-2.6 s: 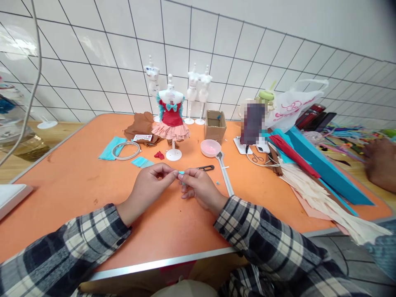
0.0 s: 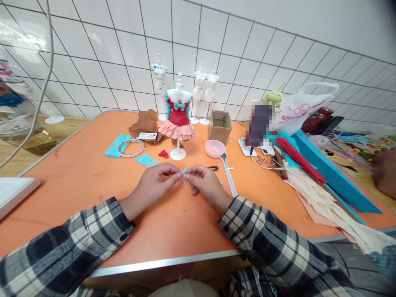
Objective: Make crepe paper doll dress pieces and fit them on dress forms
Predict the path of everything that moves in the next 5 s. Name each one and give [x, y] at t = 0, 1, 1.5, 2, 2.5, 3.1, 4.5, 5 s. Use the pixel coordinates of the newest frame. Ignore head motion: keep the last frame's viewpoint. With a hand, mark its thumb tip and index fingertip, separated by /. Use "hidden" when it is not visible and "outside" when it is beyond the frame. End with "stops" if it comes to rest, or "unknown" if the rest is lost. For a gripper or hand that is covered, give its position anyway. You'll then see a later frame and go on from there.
small turquoise crepe paper piece: [184, 172] [184, 175] [181, 169] [183, 171] [183, 177] [182, 178] stops
left hand: [183, 174]/[181, 178] [184, 176]/[182, 178] [183, 171]/[182, 174] [182, 173]/[183, 173] [186, 181]/[184, 178] [187, 179]/[184, 182] [184, 181]/[182, 184] [183, 182]/[180, 185]
right hand: [184, 176]/[186, 175] [183, 178]/[186, 180] [187, 174]/[184, 176] [192, 171]/[186, 170] [188, 175]/[184, 174] [185, 179]/[185, 175] stops

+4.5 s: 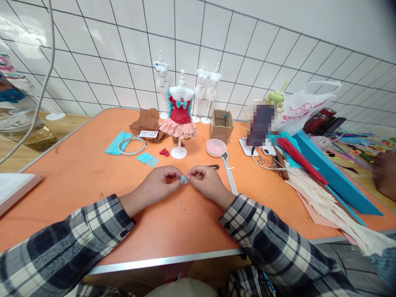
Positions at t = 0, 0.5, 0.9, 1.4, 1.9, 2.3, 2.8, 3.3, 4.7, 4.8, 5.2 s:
small turquoise crepe paper piece: [184, 179] [184, 179] [181, 174] [180, 172] [183, 174] [183, 172] [185, 173] [185, 171] [185, 176] stops
left hand: [184, 180]/[183, 183] [184, 180]/[181, 184] [183, 175]/[181, 181] [185, 173]/[182, 178] [186, 176]/[182, 180] [186, 176]/[183, 180] [187, 177]/[183, 180] [183, 169]/[181, 170] [187, 175]/[184, 177] [187, 176]/[185, 176] [188, 180]/[187, 183]
right hand: [188, 178]/[187, 179] [187, 178]/[187, 180] [188, 177]/[182, 175] [193, 175]/[182, 173] [187, 177]/[186, 176] [187, 175]/[185, 175] [189, 175]/[187, 177] [190, 173]/[188, 174] [187, 175]/[188, 177] stops

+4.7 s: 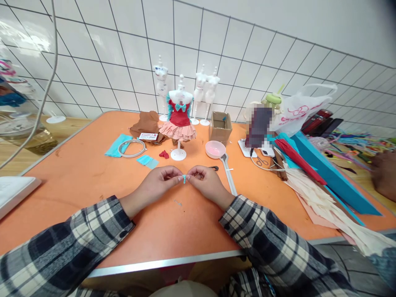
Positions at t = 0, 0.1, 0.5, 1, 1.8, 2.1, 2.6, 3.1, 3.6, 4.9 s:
small turquoise crepe paper piece: [184, 178] [185, 177] [185, 178] [184, 175] [182, 176] [182, 177] [183, 174] [175, 154] hidden [167, 155]
turquoise crepe paper bow: [181, 107] [181, 107] [181, 107] [181, 107] [181, 107] [181, 107] [181, 107] [181, 107] [173, 107] [193, 160]
left hand: [186, 177]/[184, 179] [187, 178]/[185, 178] [188, 181]/[186, 185] [186, 177]/[185, 180] [183, 174]/[180, 181] [183, 176]/[180, 180] [179, 172]/[179, 176] [173, 161]/[175, 163] [175, 163]/[176, 166] [163, 156]/[165, 156]
right hand: [187, 177]/[188, 179] [187, 176]/[189, 178] [187, 176]/[188, 179] [186, 174]/[188, 174] [184, 177]/[185, 176] [185, 178]/[184, 177] [187, 176]/[186, 174] [189, 125]/[187, 120] [178, 116]/[178, 111] [197, 162]/[194, 161]

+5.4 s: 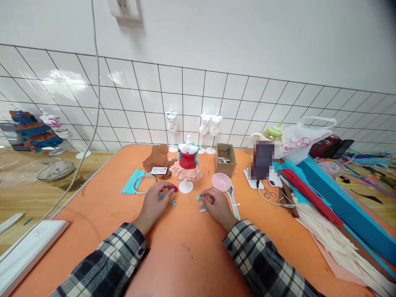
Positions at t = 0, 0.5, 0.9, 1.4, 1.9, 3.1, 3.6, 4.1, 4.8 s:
turquoise crepe paper bow: [199, 198] [200, 193] [199, 196] [197, 177] [187, 185] [192, 179] [202, 167] [194, 174] [182, 184]
dress form with red, pink and turquoise dress: [187, 163] [183, 164] [179, 163] [174, 165] [173, 167] [181, 171] [192, 177] [181, 169] [177, 170]
left hand: [175, 189]/[174, 189] [186, 179]/[184, 181] [183, 187]/[184, 191] [181, 194]/[186, 190] [178, 193]/[183, 196] [181, 194]/[179, 209] [183, 199]/[181, 211] [179, 192]/[180, 205] [182, 193]/[184, 197]
right hand: [205, 197]/[201, 196] [204, 194]/[202, 193] [204, 195]/[202, 196] [201, 179]/[201, 179] [192, 182]/[193, 182] [196, 178]/[196, 178] [210, 169]/[208, 169] [201, 175]/[200, 175] [190, 183]/[188, 186]

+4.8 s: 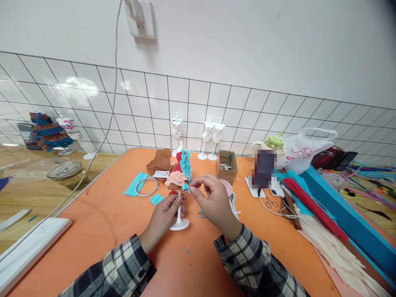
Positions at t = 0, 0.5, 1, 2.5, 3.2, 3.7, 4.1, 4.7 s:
turquoise crepe paper bow: [185, 187] [194, 180] [190, 184] [182, 196] [177, 208] [188, 196] [192, 187] [186, 187]
right hand: [192, 187]/[191, 189] [199, 183]/[197, 183] [197, 185]/[196, 185] [184, 194]/[186, 195] [179, 206]/[181, 206] [192, 196]/[192, 196] [198, 187]/[197, 187] [194, 188]/[192, 187]

